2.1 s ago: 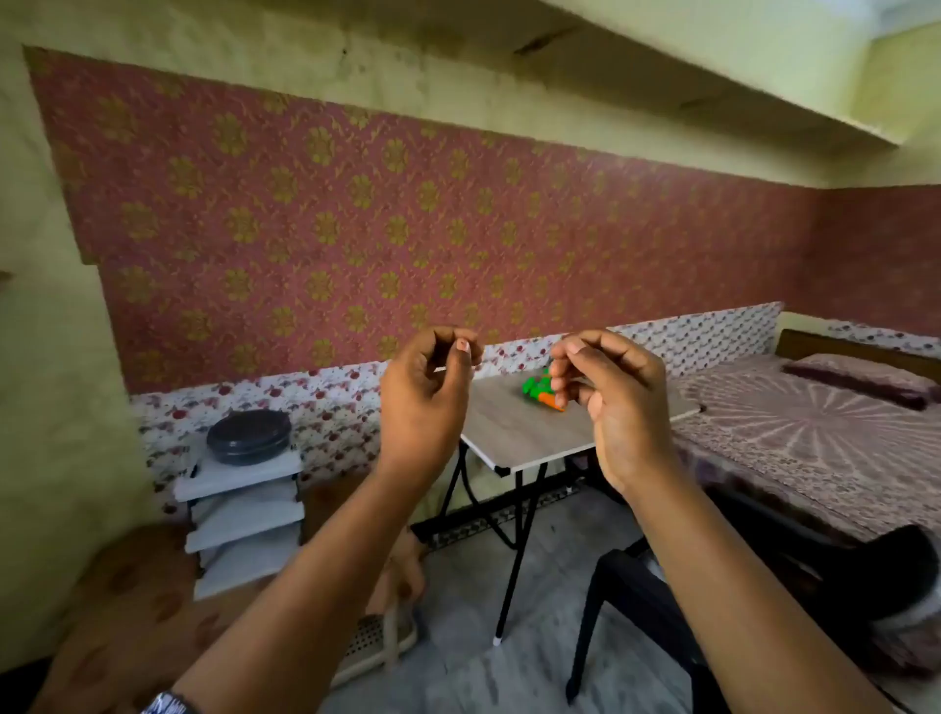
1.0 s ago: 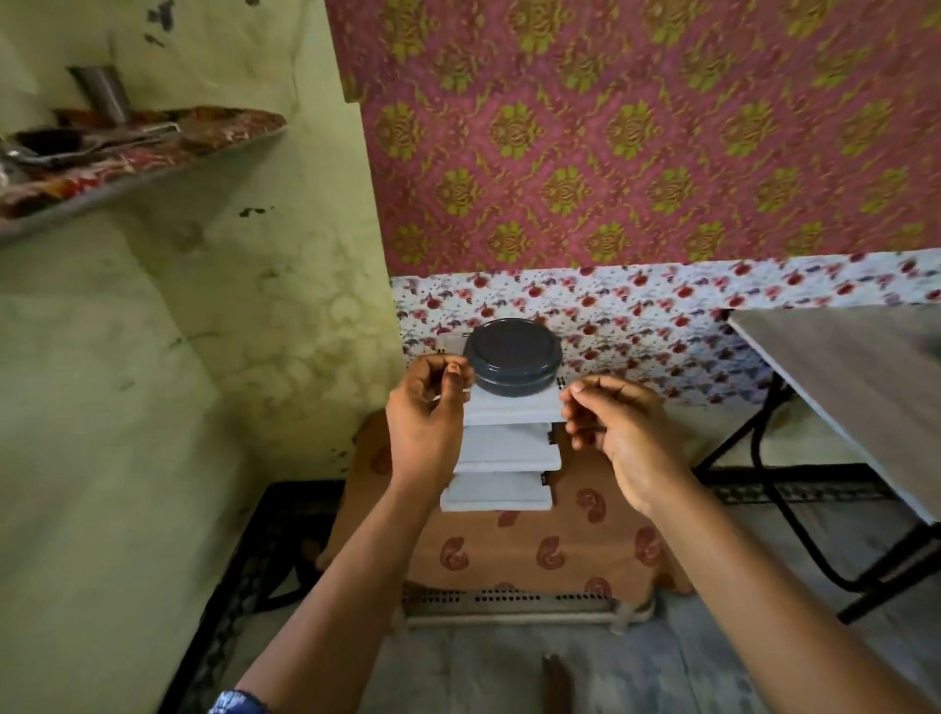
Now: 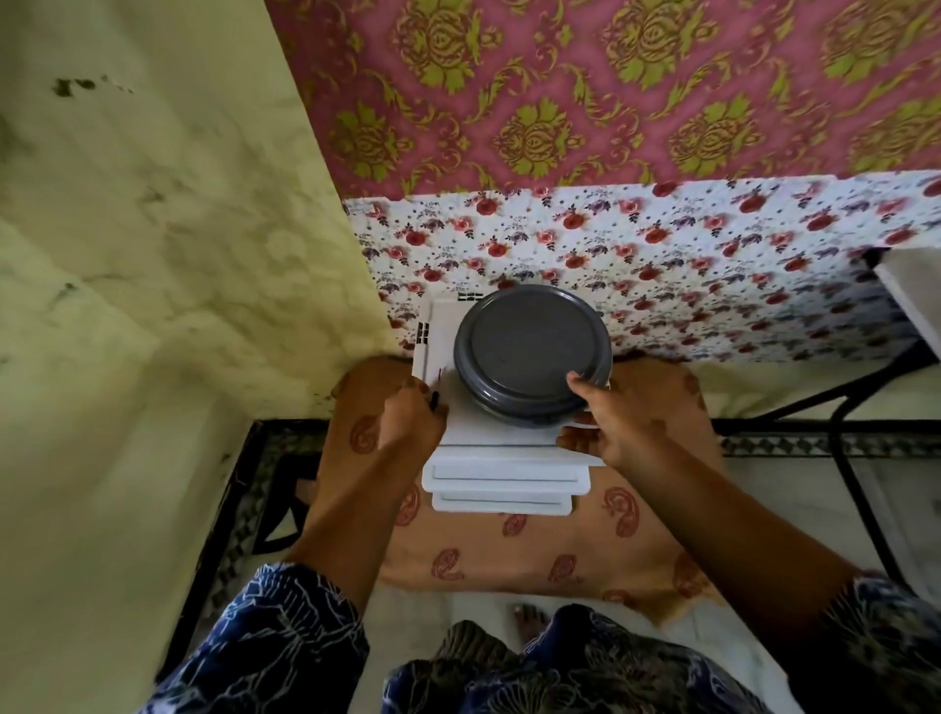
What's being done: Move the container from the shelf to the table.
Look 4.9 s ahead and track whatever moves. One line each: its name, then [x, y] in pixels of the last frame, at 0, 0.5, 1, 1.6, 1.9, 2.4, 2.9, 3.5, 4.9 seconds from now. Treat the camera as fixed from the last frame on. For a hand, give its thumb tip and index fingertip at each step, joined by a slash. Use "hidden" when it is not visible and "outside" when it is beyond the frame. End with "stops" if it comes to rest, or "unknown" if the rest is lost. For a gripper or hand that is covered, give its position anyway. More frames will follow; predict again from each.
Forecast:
large round dark grey lidded container: [532, 352] [553, 367] [742, 425] outside hidden outside outside outside outside
small black-handled screwdriver: [435, 395] [445, 370] [596, 356] outside outside outside outside outside outside
left hand: [446, 401]/[430, 402] [446, 386]/[444, 377] [599, 375]/[597, 357] outside outside outside outside outside outside
right hand: [560, 373]/[571, 388] [592, 381]/[599, 384] [823, 496]/[814, 508] unknown

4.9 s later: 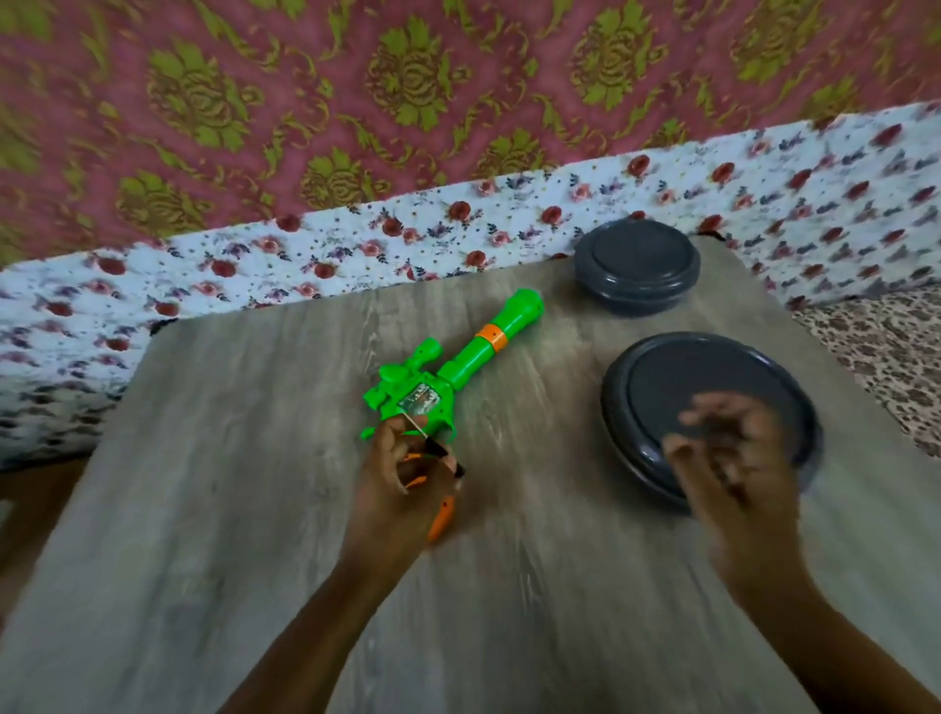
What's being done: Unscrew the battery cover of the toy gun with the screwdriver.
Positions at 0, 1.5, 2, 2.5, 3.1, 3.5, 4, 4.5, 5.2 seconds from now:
small black-handled screwdriver: [431, 443] [487, 427] [479, 427] [476, 434] [424, 510] [423, 523] [427, 510] [429, 518] [430, 520]
green and orange toy gun: [428, 395] [423, 399] [409, 378] [399, 365] [400, 366] [399, 368] [399, 367] [405, 371] [405, 373]
orange battery cover: hidden [432, 527] [400, 509] [394, 498] [400, 508] [400, 512] [403, 513] [407, 524] [406, 530]
left hand: [453, 452]/[434, 423] [425, 458]/[380, 476] [406, 450]/[385, 464] [333, 437]/[385, 413] [357, 434]/[406, 432] [354, 442]/[399, 425] [359, 441]/[386, 419] [369, 447]/[389, 419] [368, 451]/[391, 424]
right hand: [669, 436]/[691, 399] [494, 424]/[491, 437] [488, 426]/[473, 426] [490, 421]/[471, 437] [434, 493]/[422, 511] [432, 508]/[424, 527] [431, 506]/[428, 512] [428, 513]/[430, 525] [425, 517]/[434, 530]

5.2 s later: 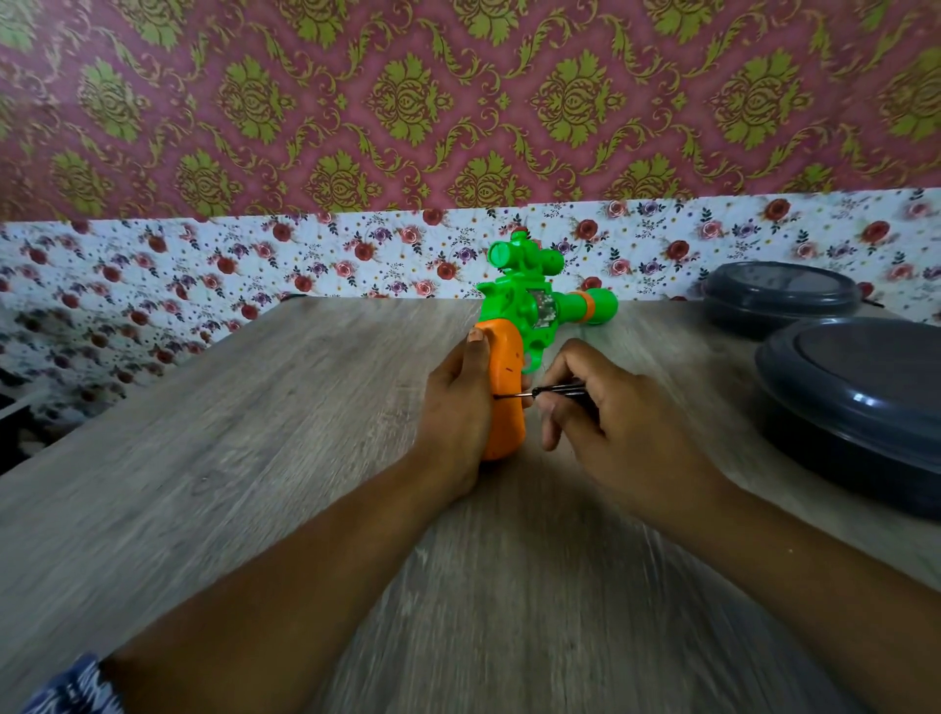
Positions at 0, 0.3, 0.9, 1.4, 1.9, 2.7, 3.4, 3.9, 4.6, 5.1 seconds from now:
right hand: [534, 391]/[546, 403] [547, 369]/[555, 427] [542, 360]/[546, 395] [543, 382]/[542, 389] [531, 391]/[543, 401] [533, 375]/[531, 382] [541, 365]/[541, 373] [536, 385]/[539, 384] [526, 402]/[541, 397] [534, 385]/[549, 416]

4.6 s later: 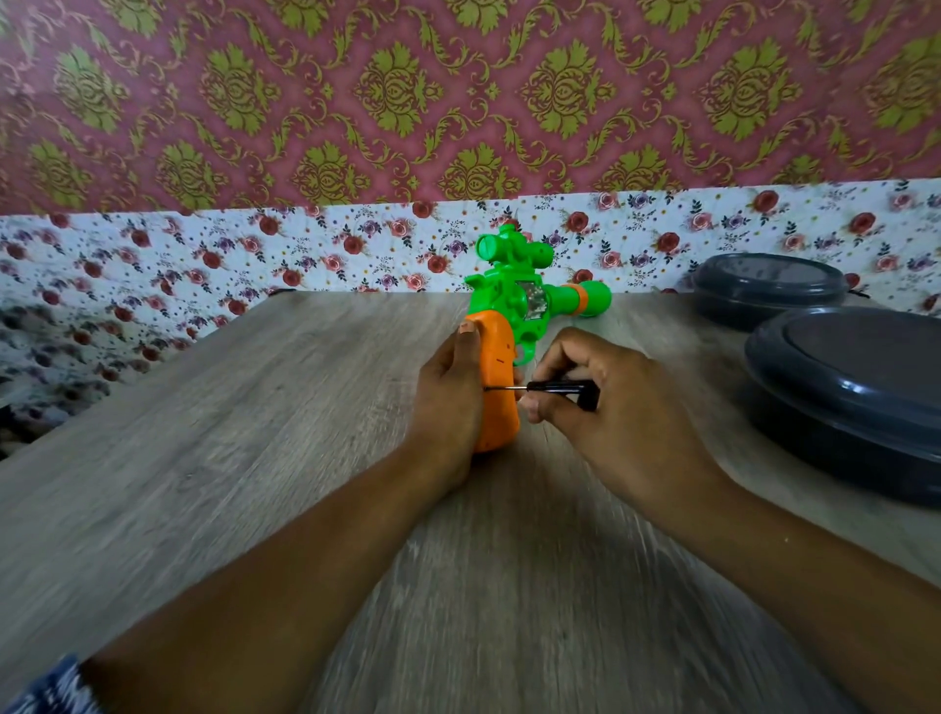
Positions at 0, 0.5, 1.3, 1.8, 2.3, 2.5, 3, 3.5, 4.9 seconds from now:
small black-handled screwdriver: [538, 387] [530, 393] [532, 384] [530, 393] [536, 385] [535, 385] [542, 391] [571, 382] [532, 398]
left hand: [468, 321]/[489, 315] [465, 321]/[488, 326] [464, 323]/[484, 322] [464, 325]/[480, 325] [467, 319]/[485, 320] [469, 319]/[487, 322] [473, 318]/[490, 320] [468, 320]/[507, 345] [474, 323]/[502, 337]
right hand: [517, 393]/[533, 388] [525, 376]/[541, 407] [522, 371]/[538, 399] [520, 367]/[540, 401] [521, 389]/[529, 385] [519, 386]/[525, 381] [525, 393]/[534, 392] [553, 381]/[569, 400] [499, 399]/[493, 397]

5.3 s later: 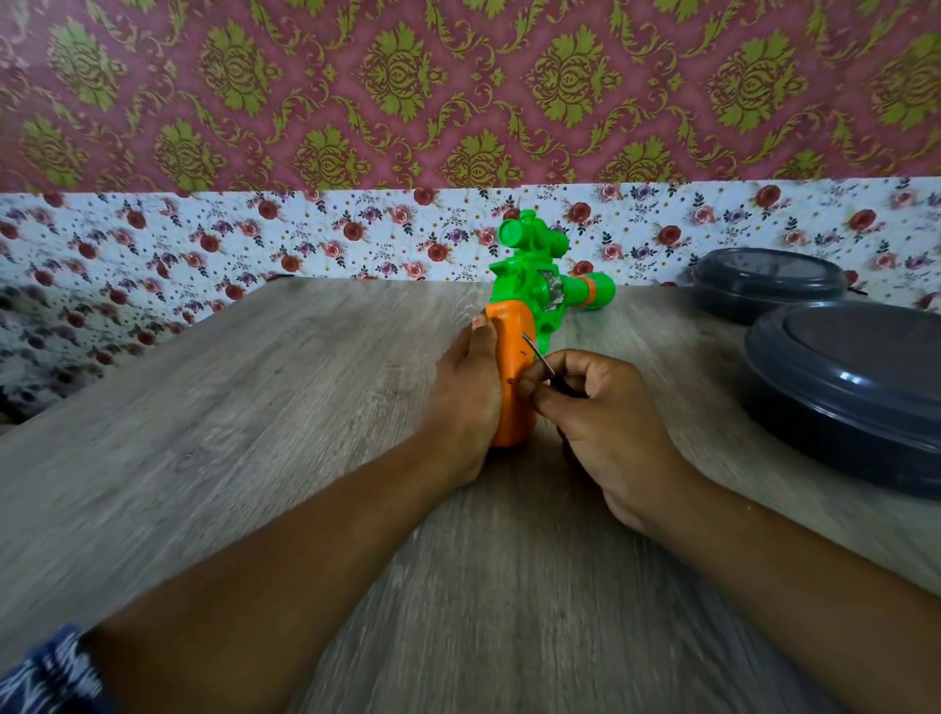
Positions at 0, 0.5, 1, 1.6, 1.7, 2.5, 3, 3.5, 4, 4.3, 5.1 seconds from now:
small black-handled screwdriver: [554, 377] [528, 348] [556, 355] [542, 366] [542, 364] [543, 368] [542, 375] [540, 380] [558, 357] [536, 375] [544, 386]
left hand: [481, 312]/[504, 317] [491, 306]/[522, 342] [464, 313]/[506, 327] [461, 316]/[511, 334] [462, 314]/[508, 332] [467, 316]/[501, 327] [463, 317]/[499, 329] [466, 320]/[505, 337] [474, 323]/[508, 336] [480, 328]/[521, 347] [471, 324]/[500, 345]
right hand: [516, 379]/[517, 382] [524, 341]/[525, 375] [558, 340]/[545, 346] [538, 344]/[550, 380] [540, 353]/[545, 367] [527, 346]/[536, 362] [520, 372]/[546, 372] [526, 366]/[525, 379] [544, 363]/[521, 343] [515, 385]/[510, 375] [504, 393]/[500, 384]

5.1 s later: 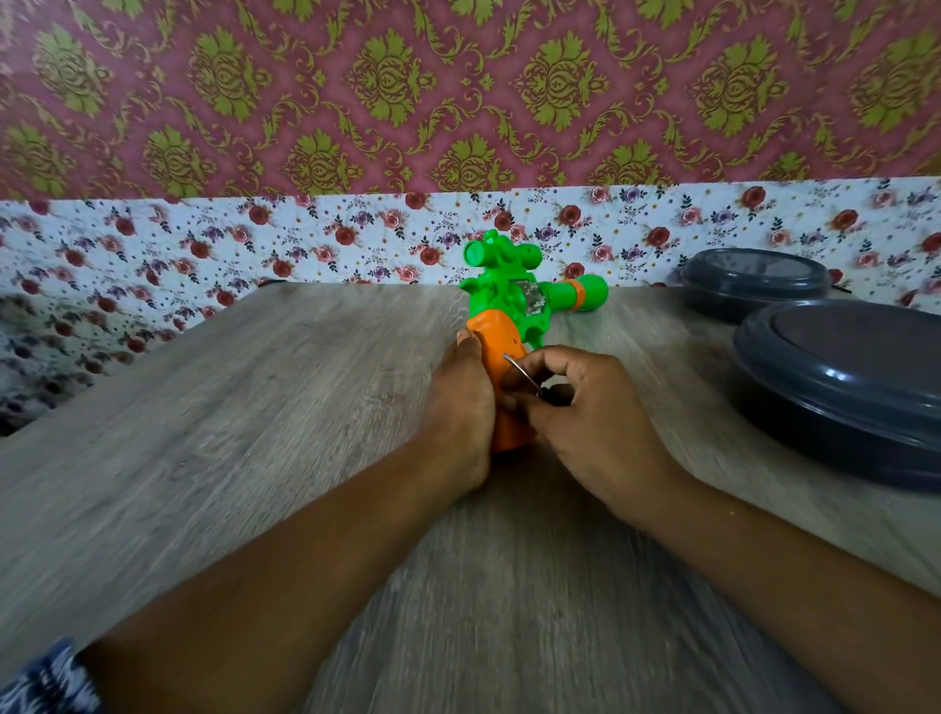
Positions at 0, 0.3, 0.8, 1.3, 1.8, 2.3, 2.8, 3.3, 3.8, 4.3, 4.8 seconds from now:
small black-handled screwdriver: [538, 387] [544, 384] [536, 387] [536, 383] [531, 385] [606, 403] [635, 366] [557, 406] [554, 409] [641, 361] [654, 360]
green and orange toy gun: [506, 306] [510, 306] [506, 306] [514, 305] [516, 305] [501, 308] [494, 315] [489, 310] [492, 312] [478, 323] [484, 319]
orange battery cover: [506, 405] [510, 406] [507, 406] [510, 402] [508, 398] [507, 394] [502, 405] [503, 383] [511, 383] [608, 351] [603, 396]
left hand: [464, 328]/[494, 347] [467, 328]/[498, 346] [474, 326]/[506, 341] [472, 323]/[504, 336] [475, 322]/[502, 337] [464, 327]/[494, 336] [511, 360]/[481, 346] [453, 302]/[491, 342] [445, 295]/[499, 328] [412, 319]/[483, 347] [413, 318]/[482, 339]
right hand: [498, 395]/[495, 386] [502, 385]/[508, 391] [508, 389]/[497, 383] [505, 373]/[499, 382] [501, 372]/[504, 382] [599, 411]/[598, 399] [602, 364]/[617, 378] [492, 403]/[522, 377] [498, 406]/[524, 375] [600, 376]/[626, 362] [628, 361]/[623, 379]

